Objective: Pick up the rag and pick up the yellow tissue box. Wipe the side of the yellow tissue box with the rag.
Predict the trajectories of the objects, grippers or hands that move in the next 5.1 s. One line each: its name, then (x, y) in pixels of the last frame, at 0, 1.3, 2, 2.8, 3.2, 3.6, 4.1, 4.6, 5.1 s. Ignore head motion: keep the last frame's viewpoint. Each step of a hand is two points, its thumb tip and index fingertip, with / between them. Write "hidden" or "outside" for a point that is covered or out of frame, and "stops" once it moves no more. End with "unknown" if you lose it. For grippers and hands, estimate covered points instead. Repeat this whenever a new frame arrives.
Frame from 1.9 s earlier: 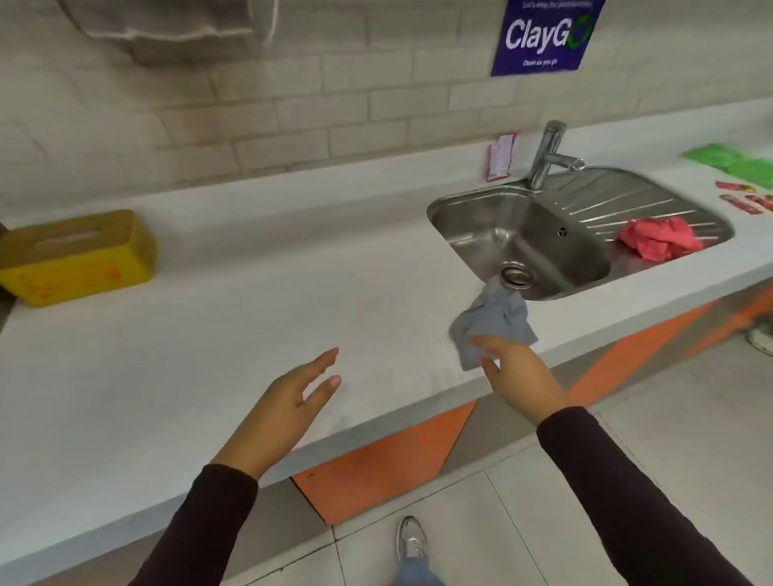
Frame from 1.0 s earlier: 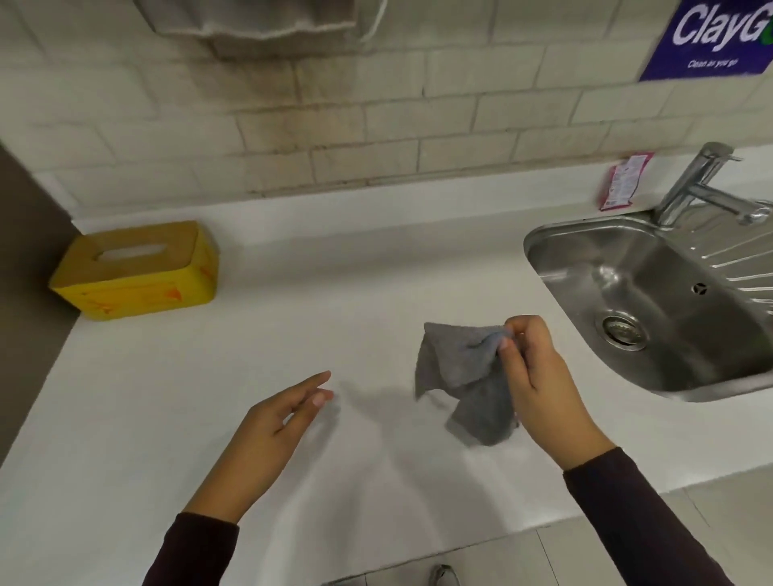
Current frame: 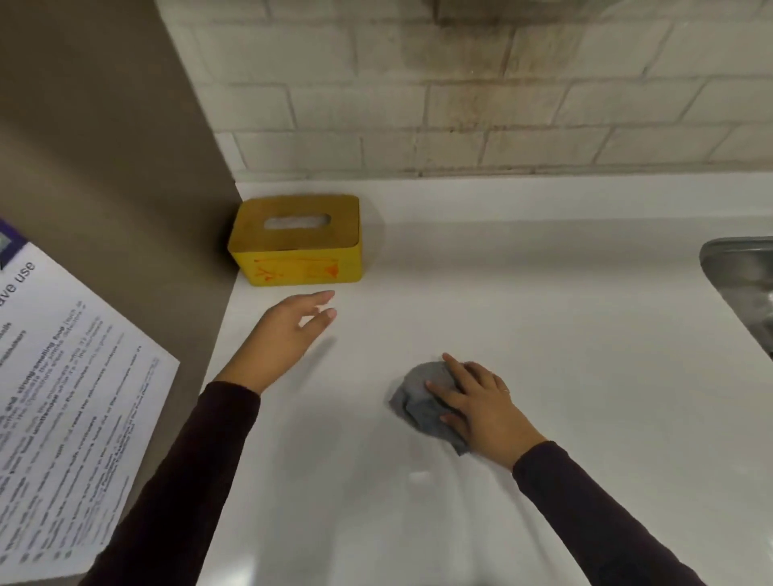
gray rag: (429, 402) (552, 409) (538, 378) (500, 397) (486, 397) (489, 395) (479, 411) (493, 412) (493, 405)
yellow tissue box: (297, 239) (382, 342) (423, 396) (428, 395) (426, 393) (429, 394) stops
left hand: (334, 310)/(338, 291) (407, 304)/(386, 320) (452, 346)/(469, 328) (445, 337)/(468, 325) (444, 337)/(468, 324) (445, 338)/(464, 322) (447, 345)/(467, 329) (448, 342)/(468, 325) (445, 338)/(464, 323)
right hand: (441, 411)/(427, 380) (540, 379)/(547, 379) (520, 358)/(538, 320) (492, 358)/(480, 351) (480, 358)/(469, 353) (483, 354)/(478, 359) (473, 372)/(461, 366) (488, 375)/(476, 360) (491, 365)/(476, 351)

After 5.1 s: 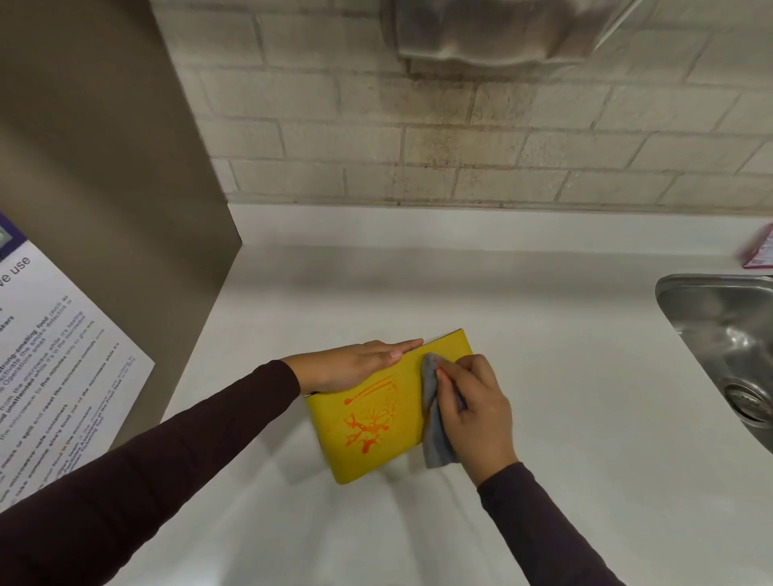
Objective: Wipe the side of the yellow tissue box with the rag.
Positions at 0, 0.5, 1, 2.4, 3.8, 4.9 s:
gray rag: (437, 408) (437, 405) (411, 414) (372, 433) (360, 457) (520, 426)
left hand: (401, 348)/(422, 337) (403, 348)/(426, 336) (405, 348)/(424, 336) (403, 354)/(421, 342) (402, 349)/(418, 339) (432, 365)/(418, 375)
right hand: (440, 374)/(430, 361) (443, 368)/(434, 358) (409, 376)/(401, 367) (367, 395)/(359, 384) (337, 437)/(322, 433) (560, 403)/(525, 369)

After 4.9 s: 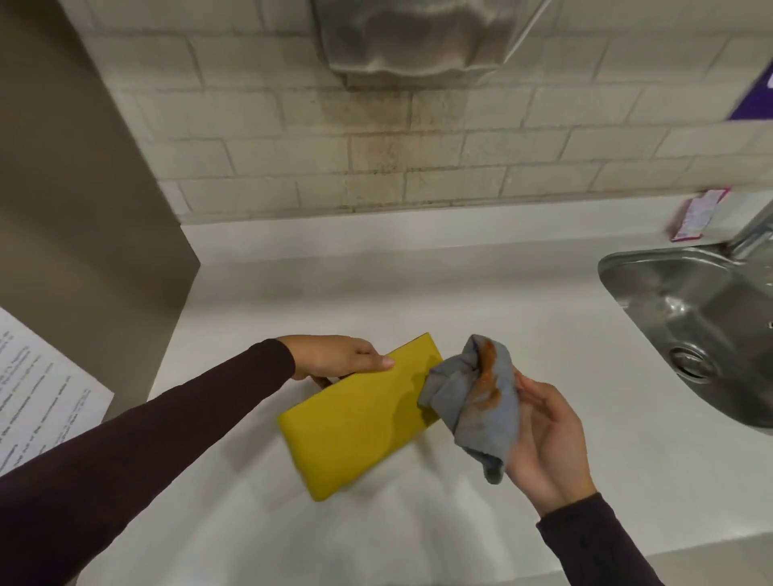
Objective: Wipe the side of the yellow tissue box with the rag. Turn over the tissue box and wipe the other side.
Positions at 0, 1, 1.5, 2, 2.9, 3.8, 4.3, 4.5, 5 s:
gray rag: (477, 402) (450, 371) (448, 366) (412, 350) (404, 362) (385, 358) (377, 357) (375, 379) (378, 370)
yellow tissue box: (362, 414) (343, 386) (338, 390) stops
left hand: (394, 358)/(384, 370) (286, 423)/(319, 365) (304, 444)/(317, 367) (307, 374)/(328, 366) (305, 366)/(328, 349) (312, 368)/(335, 350) (302, 362)/(328, 347) (303, 362)/(329, 348) (309, 363)/(334, 349)
right hand: (510, 376)/(476, 350) (463, 361)/(450, 340) (450, 345)/(455, 308) (402, 346)/(403, 306) (393, 364)/(384, 344) (379, 324)/(374, 340) (370, 326)/(368, 342) (368, 346)/(365, 359) (369, 332)/(371, 348)

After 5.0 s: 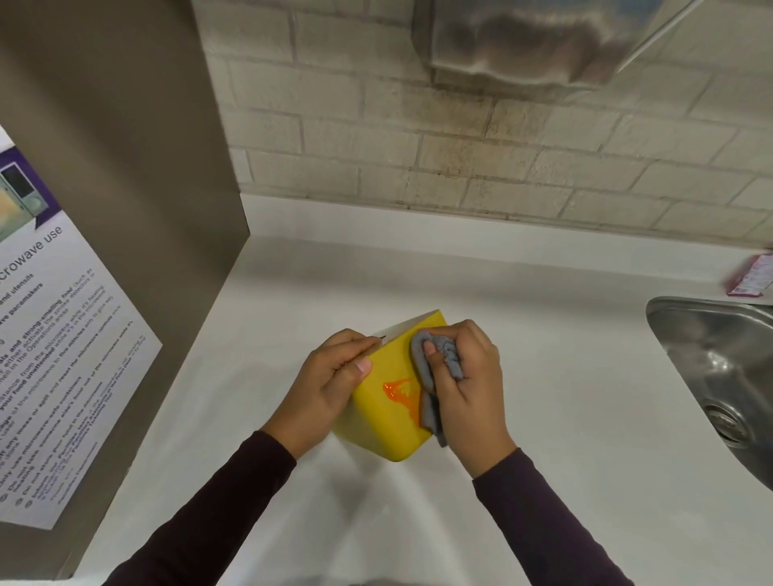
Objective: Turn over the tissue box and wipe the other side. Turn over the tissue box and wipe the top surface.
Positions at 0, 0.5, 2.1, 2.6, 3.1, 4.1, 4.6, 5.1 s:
gray rag: (434, 373) (425, 370) (497, 434) (500, 415) (510, 409) (443, 361) (436, 364) (429, 357)
yellow tissue box: (393, 389) (387, 386) (398, 378) (384, 384) (394, 380) (381, 403) stops
left hand: (368, 354)/(389, 344) (366, 350)/(389, 342) (358, 345)/(386, 336) (434, 332)/(389, 320) (367, 382)/(383, 333) (325, 347)/(358, 357) (326, 349)/(359, 357) (328, 359)/(358, 362)
right hand: (432, 334)/(428, 350) (424, 332)/(417, 346) (499, 384)/(486, 395) (500, 380)/(485, 366) (526, 373)/(500, 355) (448, 331)/(456, 332) (418, 365)/(426, 344) (430, 360)/(427, 333)

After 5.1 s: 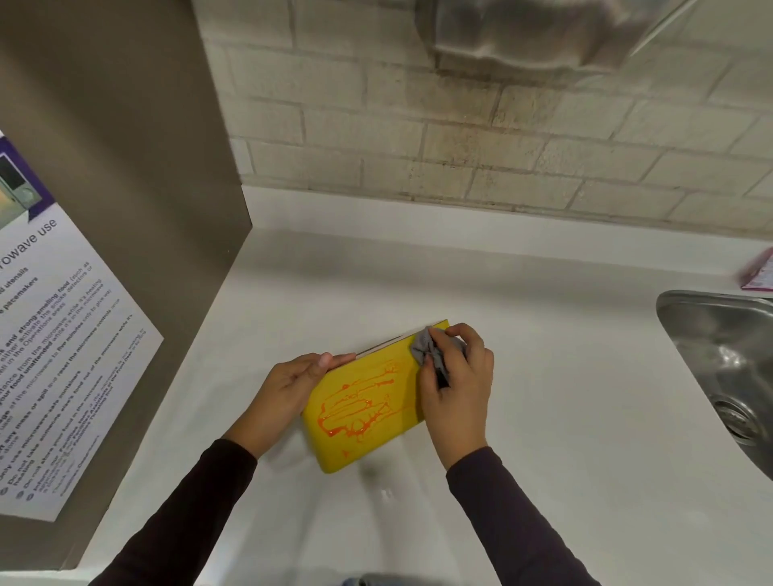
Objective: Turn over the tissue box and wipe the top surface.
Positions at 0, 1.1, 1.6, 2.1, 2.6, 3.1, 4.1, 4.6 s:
gray rag: (431, 353) (423, 372) (427, 364) (412, 355) (400, 358) (362, 377) (348, 404) (357, 402)
right hand: (432, 355)/(430, 328) (438, 376)/(416, 344) (439, 365)/(420, 344) (425, 357)/(407, 334) (412, 357)/(394, 334) (378, 368)/(358, 345) (364, 391)/(341, 378) (372, 384)/(348, 375)

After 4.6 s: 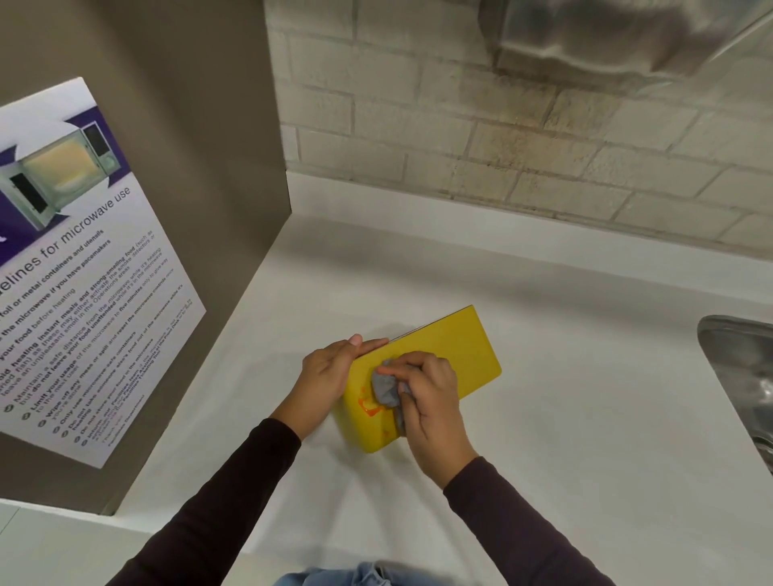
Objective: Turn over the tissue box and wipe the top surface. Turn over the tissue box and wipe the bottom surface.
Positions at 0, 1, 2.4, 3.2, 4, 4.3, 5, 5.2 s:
gray rag: (389, 390) (408, 471) (550, 417) (546, 347) (494, 342) (493, 349) stops
yellow tissue box: (418, 376) (414, 373) (425, 400) (429, 381) (423, 381) (422, 382) stops
left hand: (356, 335)/(387, 341) (357, 327)/(387, 337) (484, 364)/(436, 352) (376, 410)/(403, 350) (412, 406)/(402, 345) (412, 408)/(401, 344) (407, 402)/(400, 341) (412, 395)/(401, 342)
right hand: (406, 375)/(382, 364) (420, 458)/(398, 468) (569, 399)/(527, 379) (562, 338)/(568, 307) (489, 327)/(517, 302) (497, 325)/(536, 268) (497, 340)/(492, 345) (495, 339)/(532, 293)

